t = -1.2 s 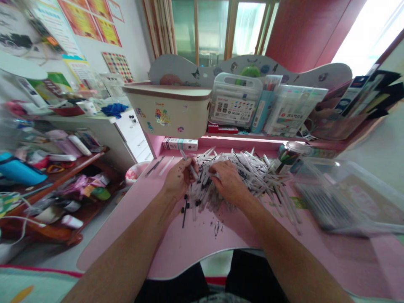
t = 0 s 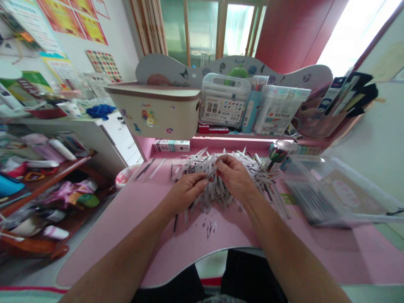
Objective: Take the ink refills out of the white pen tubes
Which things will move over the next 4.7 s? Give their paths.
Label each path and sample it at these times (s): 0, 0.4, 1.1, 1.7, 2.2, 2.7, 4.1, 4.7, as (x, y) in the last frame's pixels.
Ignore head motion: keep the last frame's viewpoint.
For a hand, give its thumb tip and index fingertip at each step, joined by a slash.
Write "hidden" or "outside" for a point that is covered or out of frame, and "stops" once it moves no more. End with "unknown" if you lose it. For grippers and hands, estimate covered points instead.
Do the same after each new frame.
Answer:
white pen tube: (211, 173) (210, 172) (376, 136) (335, 193) hidden hidden hidden hidden
white pen tube: hidden hidden hidden hidden hidden hidden (225, 184) (195, 164)
left hand: (208, 182)/(213, 185) (206, 181)/(212, 176) (188, 162)/(195, 166) (192, 165)/(197, 168) (192, 166)/(196, 168) (194, 169)/(196, 168) (213, 184)/(218, 184) (200, 171)/(201, 168)
right hand: (216, 163)/(218, 163) (214, 164)/(217, 163) (374, 117)/outside (325, 181)/(324, 175) (327, 173)/(323, 170) (244, 195)/(243, 199) (226, 177)/(226, 179) (247, 179)/(247, 180)

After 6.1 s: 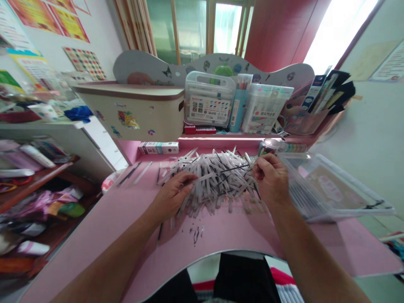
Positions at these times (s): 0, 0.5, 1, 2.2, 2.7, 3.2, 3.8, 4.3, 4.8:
white pen tube: (202, 178) (201, 178) (204, 171) (154, 160) (186, 165) (188, 168) (189, 171) stops
left hand: (193, 184)/(199, 181) (192, 185)/(198, 182) (191, 181)/(195, 176) (158, 161)/(154, 157) (179, 173)/(180, 167) (182, 177)/(185, 172) (183, 180)/(187, 175) (180, 182)/(187, 180) (180, 183)/(186, 179)
right hand: (257, 159)/(260, 166) (254, 160)/(257, 166) (224, 173)/(216, 172) (154, 215)/(155, 213) (204, 159)/(203, 156) (202, 166)/(199, 164) (201, 166)/(201, 170) (200, 170)/(198, 170) (200, 168)/(201, 172)

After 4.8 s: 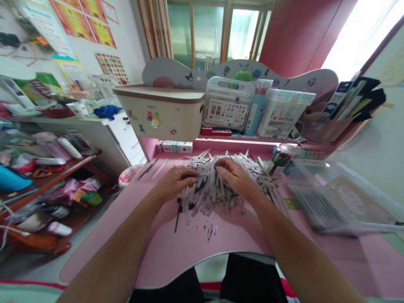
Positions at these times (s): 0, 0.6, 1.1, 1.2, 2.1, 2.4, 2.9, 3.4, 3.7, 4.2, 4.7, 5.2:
white pen tube: (205, 173) (206, 174) (206, 175) (206, 175) (204, 167) (175, 157) (178, 161) (182, 167) (175, 166) stops
left hand: (197, 181)/(202, 178) (198, 182)/(203, 178) (198, 182)/(203, 179) (198, 182)/(203, 179) (197, 175)/(199, 170) (179, 161)/(176, 157) (182, 170)/(183, 162) (187, 164)/(187, 166) (180, 161)/(180, 163) (180, 163)/(177, 163) (172, 161)/(171, 163) (169, 161)/(168, 162)
right hand: (217, 168)/(217, 172) (217, 171)/(219, 173) (217, 169)/(222, 178) (218, 166)/(222, 177) (222, 162)/(221, 167) (228, 160)/(228, 157) (198, 182)/(198, 185) (196, 182)/(197, 182) (196, 182)/(196, 182) (198, 181)/(196, 180) (204, 179)/(200, 178) (201, 179)/(199, 181)

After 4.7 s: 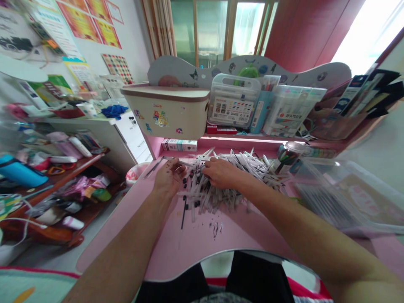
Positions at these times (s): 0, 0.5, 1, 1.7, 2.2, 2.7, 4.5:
white pen tube: (183, 163) (183, 163) (189, 165) (198, 166) (201, 168) (205, 170) hidden
left hand: (178, 159)/(176, 161) (175, 159)/(174, 161) (190, 164)/(188, 161) (197, 164)/(199, 163) (204, 166)/(204, 165) (207, 167)/(206, 168) (185, 162)/(182, 159)
right hand: (210, 177)/(206, 176) (206, 177)/(204, 180) (220, 168)/(212, 164) (224, 163)/(229, 164) (223, 165)/(226, 166) (223, 167)/(227, 169) (327, 179)/(312, 174)

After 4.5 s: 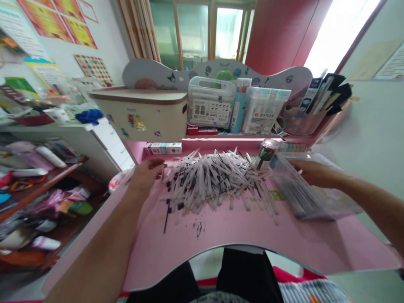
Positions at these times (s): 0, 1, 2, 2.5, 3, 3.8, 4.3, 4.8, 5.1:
white pen tube: hidden (171, 196) (160, 168) (172, 171) (174, 174) (176, 173) (178, 177) (186, 179) (178, 191)
black ink refill: (166, 220) (166, 220) (191, 188) (210, 173) (206, 166) (205, 167) (204, 169) hidden hidden
left hand: (167, 166)/(164, 163) (164, 198)/(170, 197) (152, 167)/(151, 168) (165, 170)/(162, 171) (163, 176)/(162, 176) (165, 175)/(164, 175) (169, 181)/(169, 181) (172, 188)/(175, 187) (166, 194)/(172, 191)
right hand: (298, 171)/(286, 167) (175, 229)/(174, 232) (193, 180)/(194, 172) (218, 163)/(222, 156) (220, 161)/(226, 160) (225, 159)/(230, 158) (223, 160)/(227, 158) (208, 168)/(208, 167) (193, 183)/(183, 173)

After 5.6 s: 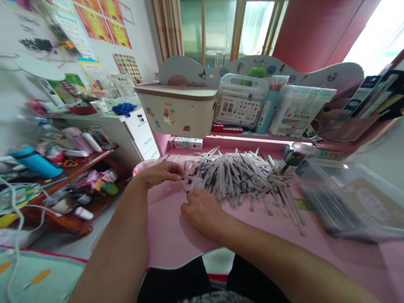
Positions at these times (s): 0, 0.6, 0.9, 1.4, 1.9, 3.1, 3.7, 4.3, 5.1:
white pen tube: (191, 178) (199, 175) (209, 177) (212, 175) (218, 172) (224, 175) (224, 176) (198, 151) (212, 160)
small black pen plug: (202, 193) (217, 174) (224, 175) hidden hidden hidden hidden hidden hidden
left hand: (182, 181)/(184, 177) (186, 177)/(189, 176) (198, 180)/(200, 178) (200, 179)/(202, 178) (206, 177)/(208, 174) (211, 179)/(213, 180) (213, 180)/(214, 178) (203, 161)/(200, 160) (218, 170)/(217, 169)
right hand: (185, 210)/(186, 211) (217, 177)/(215, 173) (225, 175)/(226, 172) (225, 178)/(226, 174) (233, 174)/(231, 173) (240, 169)/(240, 180) (239, 168)/(238, 179) (195, 193)/(197, 193) (235, 180)/(233, 175)

